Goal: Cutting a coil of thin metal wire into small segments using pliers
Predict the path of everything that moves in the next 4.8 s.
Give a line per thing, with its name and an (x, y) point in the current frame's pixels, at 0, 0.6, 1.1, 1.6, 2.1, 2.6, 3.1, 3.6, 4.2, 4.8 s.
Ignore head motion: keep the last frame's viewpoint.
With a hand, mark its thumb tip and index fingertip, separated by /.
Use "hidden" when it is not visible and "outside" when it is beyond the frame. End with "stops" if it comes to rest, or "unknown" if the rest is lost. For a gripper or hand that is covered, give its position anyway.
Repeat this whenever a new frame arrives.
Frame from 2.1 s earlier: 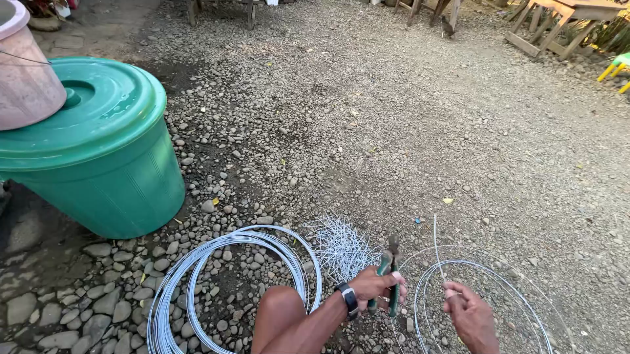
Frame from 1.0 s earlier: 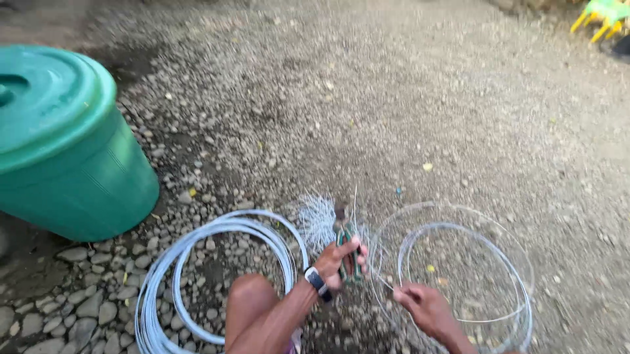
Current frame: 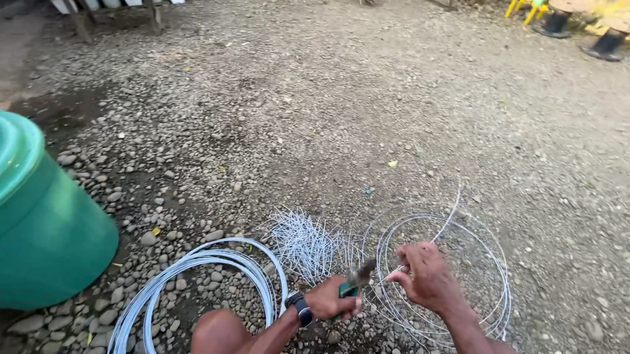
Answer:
green-handled pliers: (355, 281) (324, 248) (369, 275) (363, 275) (358, 273) (352, 274) (333, 270) (335, 255) (348, 263) (332, 256)
small coil of thin wire: (441, 278) (435, 277) (439, 274) (437, 273) (431, 271) (433, 271) (438, 280) (441, 281) (432, 275) (417, 270)
left hand: (362, 303)/(356, 306) (339, 259)/(338, 262) (370, 293)/(365, 290) (367, 291)/(359, 293) (361, 289)/(353, 293) (363, 288)/(353, 290) (326, 289)/(329, 278) (336, 270)/(337, 269) (361, 266)/(361, 261) (342, 253)/(347, 257)
right hand: (387, 275)/(399, 256) (399, 257)/(402, 256) (393, 259)/(390, 257) (390, 259)/(387, 261) (377, 260)/(375, 262) (373, 265)/(371, 268) (381, 284)/(375, 288) (399, 271)/(395, 277) (388, 265)/(382, 252) (363, 279)/(368, 286)

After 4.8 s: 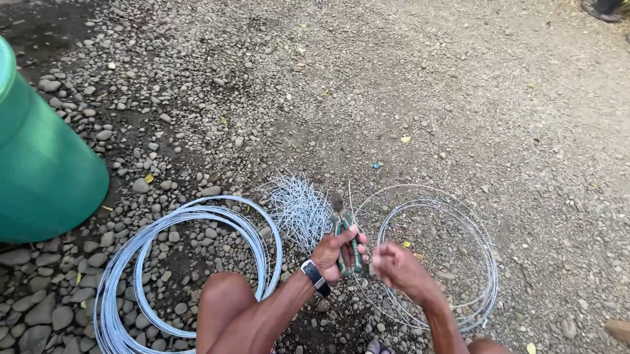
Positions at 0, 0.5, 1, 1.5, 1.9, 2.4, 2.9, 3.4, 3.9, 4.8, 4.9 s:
green-handled pliers: (344, 230) (355, 274) (319, 231) (361, 267) (362, 263) (329, 243) (332, 248) (337, 236) (346, 239) (365, 279) (366, 281)
small coil of thin wire: (431, 258) (443, 262) (428, 262) (432, 267) (434, 267) (431, 269) (440, 281) (447, 272) (432, 267) (459, 266) (459, 270)
left hand: (355, 229)/(358, 233) (370, 289)/(355, 302) (332, 237)/(333, 240) (360, 288)/(352, 284) (363, 280)/(354, 280) (337, 264)/(326, 260) (318, 257)/(336, 244) (348, 247)/(345, 254) (359, 237)/(357, 238) (377, 295)/(372, 296) (375, 298)/(369, 299)
right hand: (373, 258)/(375, 265) (394, 279)/(418, 256) (410, 258)/(406, 252) (389, 259)/(389, 252) (383, 258)/(381, 252) (391, 282)/(387, 281) (395, 287)/(389, 286) (417, 264)/(409, 261) (388, 269)/(379, 262) (397, 295)/(426, 273) (397, 297)/(424, 272)

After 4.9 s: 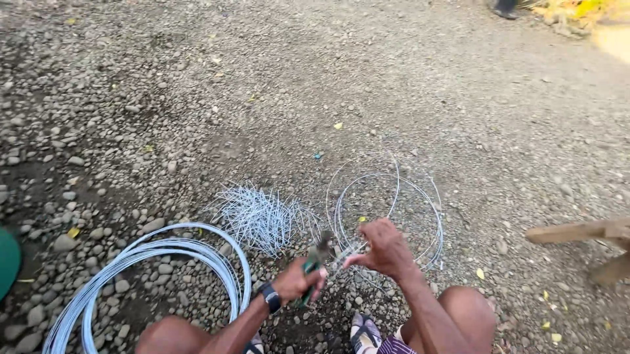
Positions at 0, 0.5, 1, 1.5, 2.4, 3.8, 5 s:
green-handled pliers: (315, 262) (277, 226) (315, 243) (315, 245) (289, 241) (283, 220) (303, 254)
small coil of thin wire: (388, 224) (386, 230) (375, 228) (376, 229) (390, 228) (388, 226) (395, 221)
left hand: (327, 274)/(322, 276) (295, 233)/(295, 233) (315, 263)/(311, 258) (316, 261)/(310, 261) (292, 259)/(288, 255) (288, 233)/(284, 233) (313, 254)/(316, 248)
right hand: (344, 265)/(361, 236) (362, 229)/(356, 222) (340, 227)/(339, 220) (332, 235)/(330, 232) (346, 251)/(347, 257) (369, 235)/(365, 239) (352, 271)/(370, 257)

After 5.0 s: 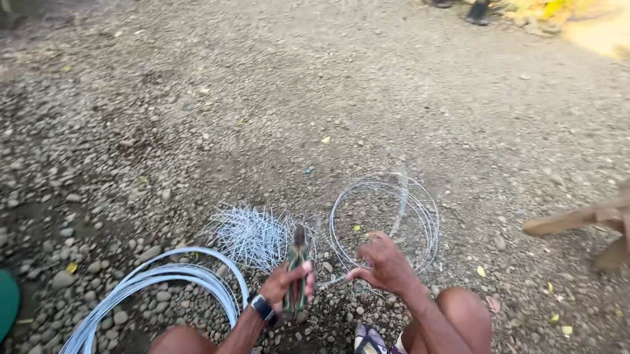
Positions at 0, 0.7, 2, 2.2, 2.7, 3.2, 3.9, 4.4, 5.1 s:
green-handled pliers: (297, 266) (271, 245) (307, 266) (287, 268) (272, 257) (267, 250) (273, 260) (287, 259) (296, 265)
small coil of thin wire: (384, 225) (379, 234) (372, 233) (370, 235) (377, 238) (374, 238) (370, 237) (370, 247) (367, 238)
left hand: (307, 266)/(310, 259) (285, 244)/(291, 253) (318, 279)/(308, 282) (300, 283)/(290, 280) (280, 262)/(281, 267) (276, 247)/(279, 255) (289, 264)/(288, 263) (296, 254)/(302, 256) (303, 262)/(312, 270)
right hand: (346, 279)/(363, 263) (354, 243)/(353, 237) (335, 257)/(334, 263) (335, 270)/(334, 273) (453, 205)/(442, 199) unknown

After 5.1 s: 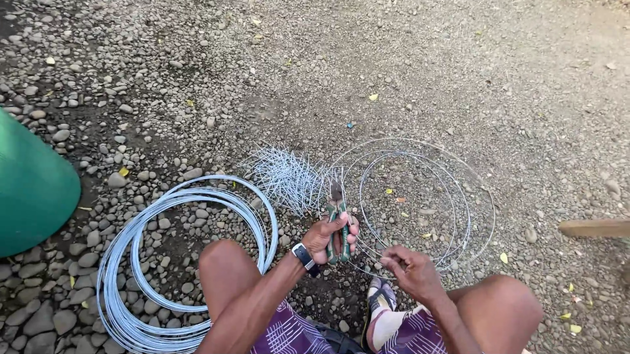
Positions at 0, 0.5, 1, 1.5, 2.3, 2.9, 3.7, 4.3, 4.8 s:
green-handled pliers: (338, 217) (358, 245) (341, 229) (348, 225) (341, 226) (316, 198) (317, 195) (323, 196) (337, 202)
small coil of thin wire: (413, 207) (418, 208) (413, 215) (414, 209) (416, 208) (420, 219) (423, 216) (408, 208) (420, 201)
left hand: (346, 216)/(352, 226) (371, 254)/(364, 266) (346, 245)/(342, 240) (352, 241)/(341, 245) (346, 243)/(337, 238) (310, 210)/(304, 204) (333, 192)/(334, 193) (331, 187)/(334, 190) (350, 208)/(348, 218)
right hand: (384, 260)/(386, 257) (393, 254)/(418, 219) (386, 218)/(384, 213) (370, 209)/(367, 205) (372, 227)/(367, 228) (404, 231)/(401, 235) (412, 200)/(406, 195) (362, 221)/(355, 216) (405, 215)/(410, 209)

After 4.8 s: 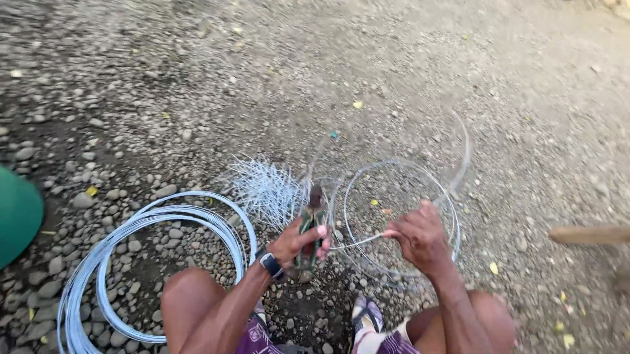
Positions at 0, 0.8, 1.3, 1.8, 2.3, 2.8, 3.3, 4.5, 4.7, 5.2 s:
green-handled pliers: (312, 221) (320, 228) (334, 233) (333, 232) (305, 220) (285, 206) (311, 216) (329, 227) (323, 223) (311, 207)
left hand: (325, 228)/(324, 238) (328, 241)/(326, 244) (335, 252)/(327, 252) (338, 250)/(328, 250) (312, 237)/(307, 236) (284, 220)/(280, 219) (327, 220)/(323, 216) (336, 241)/(330, 253) (332, 238)/(325, 249) (321, 216)/(321, 217)
right hand: (384, 233)/(390, 226) (382, 216)/(380, 213) (358, 219)/(355, 216) (350, 222)/(348, 224) (359, 230)/(357, 229) (368, 226)/(365, 225) (350, 227)/(351, 225) (365, 237)/(386, 216) (373, 228)/(384, 222) (385, 226)/(384, 228)

